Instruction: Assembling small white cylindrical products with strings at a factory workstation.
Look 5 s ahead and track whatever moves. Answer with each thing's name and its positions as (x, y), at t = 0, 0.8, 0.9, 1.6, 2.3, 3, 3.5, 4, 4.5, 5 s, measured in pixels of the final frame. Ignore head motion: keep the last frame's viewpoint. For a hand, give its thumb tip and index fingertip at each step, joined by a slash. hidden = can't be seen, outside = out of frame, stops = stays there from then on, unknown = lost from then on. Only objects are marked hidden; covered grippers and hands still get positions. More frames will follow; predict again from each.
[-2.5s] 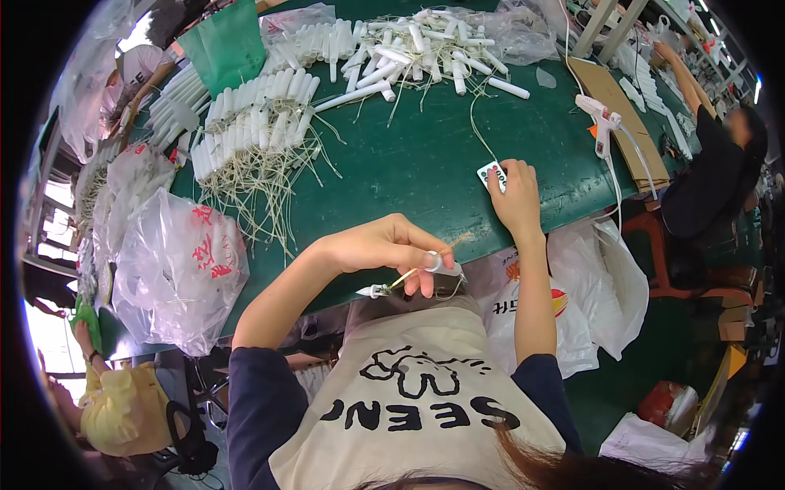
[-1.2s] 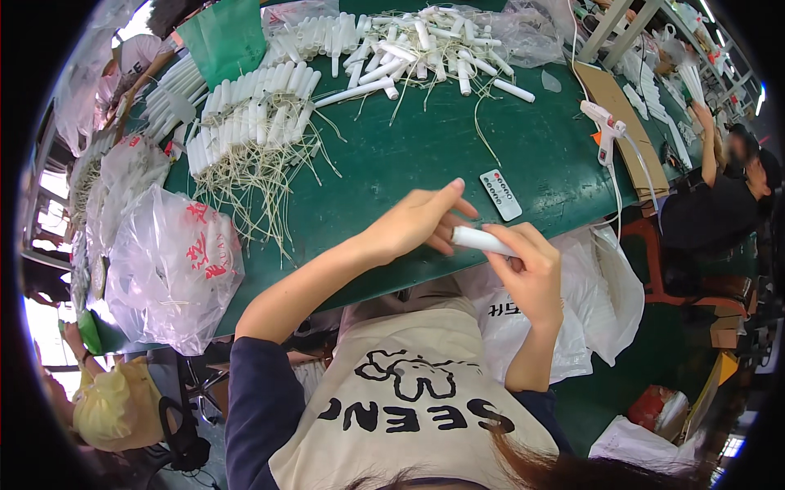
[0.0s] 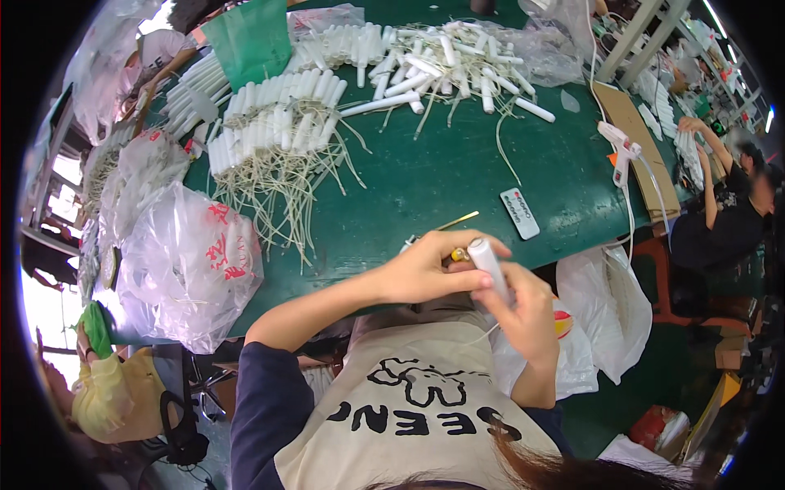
white candle tube with string: (488, 267) (250, 67) (251, 75) hidden hidden hidden hidden hidden hidden hidden
long white candle tube: (378, 104) (378, 104) (378, 104) (378, 104) (378, 104) (378, 104) (385, 69) hidden hidden hidden
left hand: (488, 283)/(496, 260) (266, 58)/(239, 73) (267, 67)/(242, 77) (267, 99)/(241, 114) (257, 103)/(235, 120) (369, 77)/(360, 70) (391, 74)/(375, 75) (330, 36)/(306, 40) (354, 33)/(343, 31) (408, 70)/(413, 59)
right hand: (481, 289)/(492, 270) (477, 254)/(475, 243) (478, 253)/(476, 242) (477, 248)/(478, 238) (482, 257)/(483, 247) (483, 259)/(483, 249) (504, 254)/(502, 248) (503, 252)/(501, 250) stops

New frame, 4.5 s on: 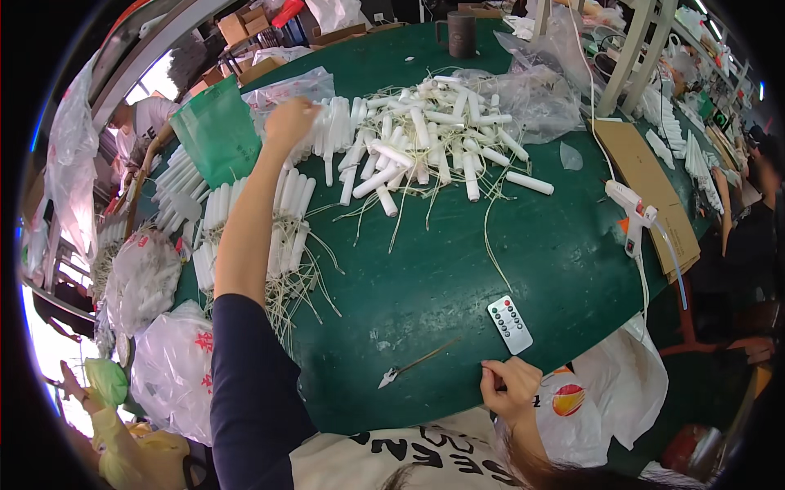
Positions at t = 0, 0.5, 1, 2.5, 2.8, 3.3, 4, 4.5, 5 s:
small yellow-handled tool: hidden hidden hidden hidden hidden (388, 462) hidden hidden (424, 466)
white candle tube with string: hidden hidden (403, 182) (443, 403) outside (434, 477) (451, 469) (459, 464) (466, 442)
left hand: (318, 115)/(307, 114) (380, 154)/(383, 140) (389, 191)/(379, 185) (389, 442)/(381, 426) (386, 484)/(370, 474) (405, 488)/(405, 462) (426, 450)/(458, 421) (467, 489)/(480, 435) (422, 441)/(470, 430)
right hand: (487, 367)/(487, 367) (490, 361)/(488, 363) (488, 361)/(489, 363) (549, 359)/(528, 358) (536, 453)/(537, 429) (443, 489)/(446, 460) (465, 467)/(454, 454) (463, 456)/(451, 443) (469, 457)/(459, 446)

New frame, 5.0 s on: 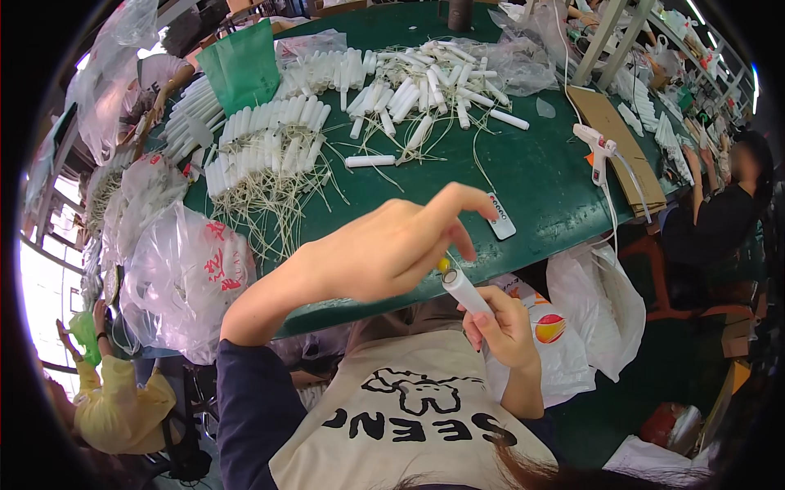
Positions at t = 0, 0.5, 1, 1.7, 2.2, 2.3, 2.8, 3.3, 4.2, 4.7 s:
small remote control: (499, 218) (499, 218) (499, 218) (499, 218) (493, 208) (492, 210) (512, 253) (519, 275) (519, 251) (509, 199)
thin brass test rod with white tip: hidden hidden (447, 233) (448, 288) (440, 325) (434, 322) (425, 331) (422, 342) (398, 345) (394, 342)
white candle tube with string: (469, 296) (490, 292) (512, 303) (475, 298) (456, 325) (455, 321) (443, 329) (438, 342) stops
left hand: (441, 232)/(482, 208) (461, 239)/(468, 207) (437, 242)/(433, 238) (465, 284)/(480, 296) (456, 328)/(464, 334) (453, 325)/(466, 328) (442, 331)/(452, 336) (438, 345)/(447, 350) (430, 345)/(447, 352) (431, 343)/(446, 349)
right hand: (473, 310)/(462, 305) (492, 313)/(481, 302) (521, 323)/(503, 314) (483, 313)/(470, 303) (492, 213)/(509, 207) (489, 216)/(508, 205) (514, 236)/(504, 245) (518, 253)/(516, 276) (518, 233)/(519, 253) (515, 189)/(521, 201)

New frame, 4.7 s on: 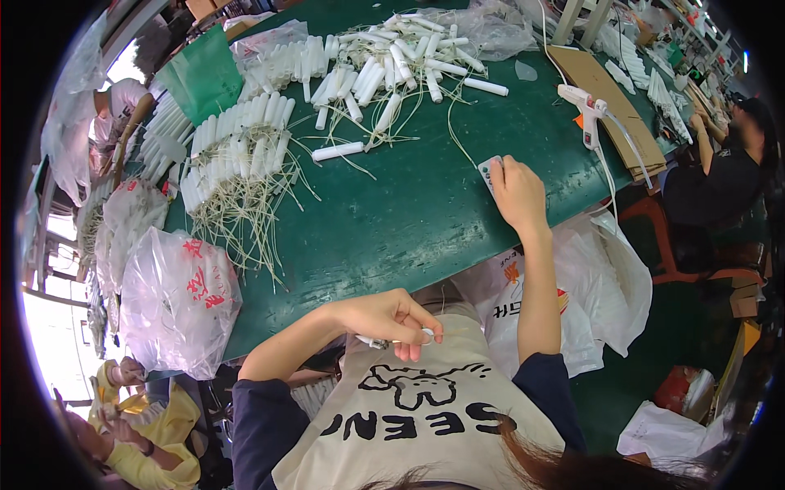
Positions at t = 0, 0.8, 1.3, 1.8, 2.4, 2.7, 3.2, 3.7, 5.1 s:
thin brass test rod with white tip: (380, 342) (385, 275) (399, 240) (414, 204) stops
small yellow-handled tool: hidden hidden hidden (437, 251) (424, 253) (417, 254) (368, 253) (204, 110) (332, 142)
white candle tube with string: (427, 336) (456, 264) (499, 256) (472, 266) (450, 259) (448, 258) (408, 244) (216, 107) hidden
left hand: (418, 340)/(436, 344) (431, 237)/(447, 238) (445, 174)/(439, 165) (456, 223)/(441, 265) (436, 213)/(433, 257) (430, 217)/(425, 256) (402, 262)/(413, 243) (228, 109)/(205, 136) (335, 165)/(326, 150)
right hand: (497, 162)/(505, 173) (455, 293)/(445, 276) (498, 271)/(496, 250) (485, 279)/(479, 255) (475, 271)/(461, 247) (478, 266)/(454, 240) (416, 278)/(420, 250) (502, 231)/(497, 224) (471, 264)/(466, 259)

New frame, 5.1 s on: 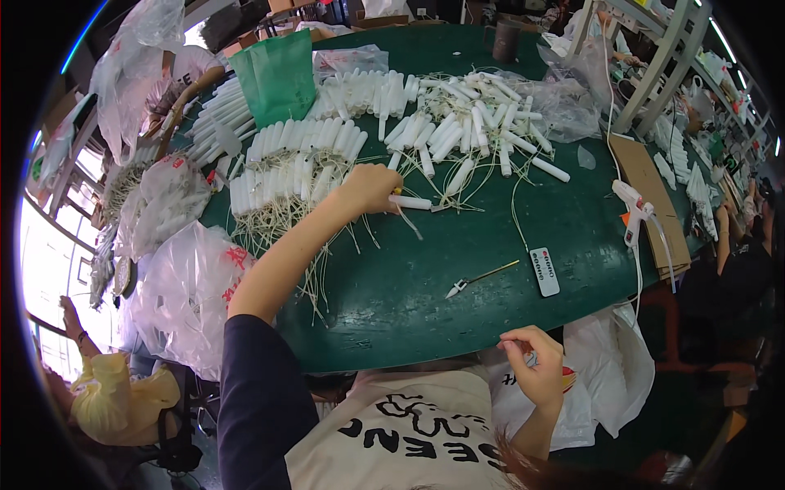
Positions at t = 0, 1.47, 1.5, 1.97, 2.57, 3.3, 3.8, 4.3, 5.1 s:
small yellow-handled tool: (397, 190) (395, 263) (396, 265) (404, 268) (404, 267) (385, 264) (333, 211) (381, 228) (436, 247)
white candle tube with string: (408, 202) (425, 259) (427, 259) (430, 261) (440, 263) (411, 260) (368, 193) (299, 175) (395, 232)
white candle tube with string: (459, 178) (427, 246) (426, 246) (432, 244) (437, 259) (437, 259) (437, 259) (437, 259) (449, 258)
white candle tube with string: hidden (460, 209) (460, 209) (460, 209) (460, 209) (460, 209) (460, 209) (460, 209) (487, 227)
white candle tube with string: hidden (377, 203) (377, 203) (377, 203) (377, 203) (377, 203) (377, 203) (417, 213) (437, 229)
left hand: (396, 214)/(390, 197) (410, 275)/(399, 270) (411, 277)/(400, 271) (419, 278)/(407, 274) (424, 280)/(419, 266) (402, 273)/(394, 259) (363, 212)/(375, 219) (269, 186)/(322, 194) (452, 260)/(452, 237)
right hand: (511, 342)/(508, 337) (453, 281)/(457, 263) (455, 278)/(459, 261) (483, 254)/(490, 248) (498, 251)/(495, 241) (487, 262)/(485, 256) (495, 252)/(497, 246) (492, 256)/(494, 252) (524, 242)/(517, 224)

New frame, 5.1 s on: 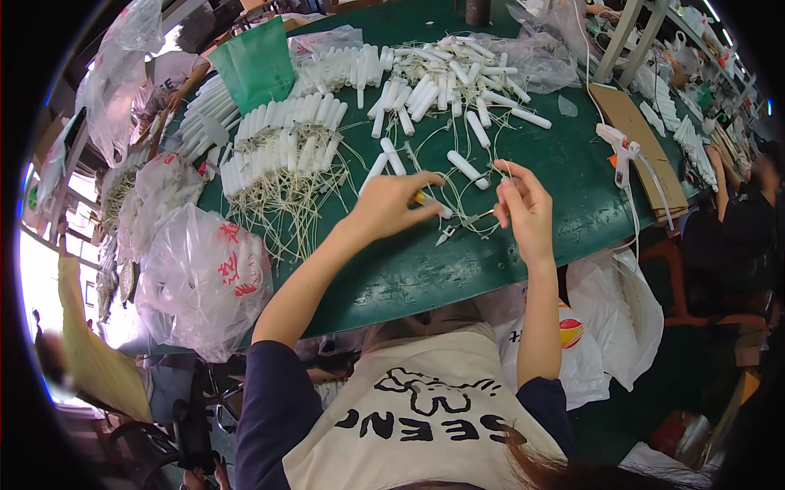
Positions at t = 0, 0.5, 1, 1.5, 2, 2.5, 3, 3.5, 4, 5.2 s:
small yellow-handled tool: (421, 197) (432, 207) (410, 183) (412, 187) (416, 191) (399, 174) (408, 185) (445, 186) (439, 171) (380, 149)
white candle tube with string: (433, 205) (446, 214) (442, 204) (445, 209) (460, 212) stops
left hand: (437, 207)/(435, 186) (453, 214)/(457, 206) (435, 179)/(435, 173) (442, 182)/(443, 176) (440, 190)/(437, 185) (428, 169)/(427, 168) (436, 184)/(435, 180) (469, 191)/(472, 179) (464, 179)/(461, 177) (384, 148)/(383, 140)
right hand: (505, 180)/(497, 164) (515, 184)/(511, 165) (493, 196)/(496, 179) (468, 212)/(472, 200) (493, 200)/(494, 191) (498, 212)/(495, 199) (483, 200)/(484, 192) (481, 195)/(483, 187) (477, 193)/(477, 183) (500, 187)/(507, 171)

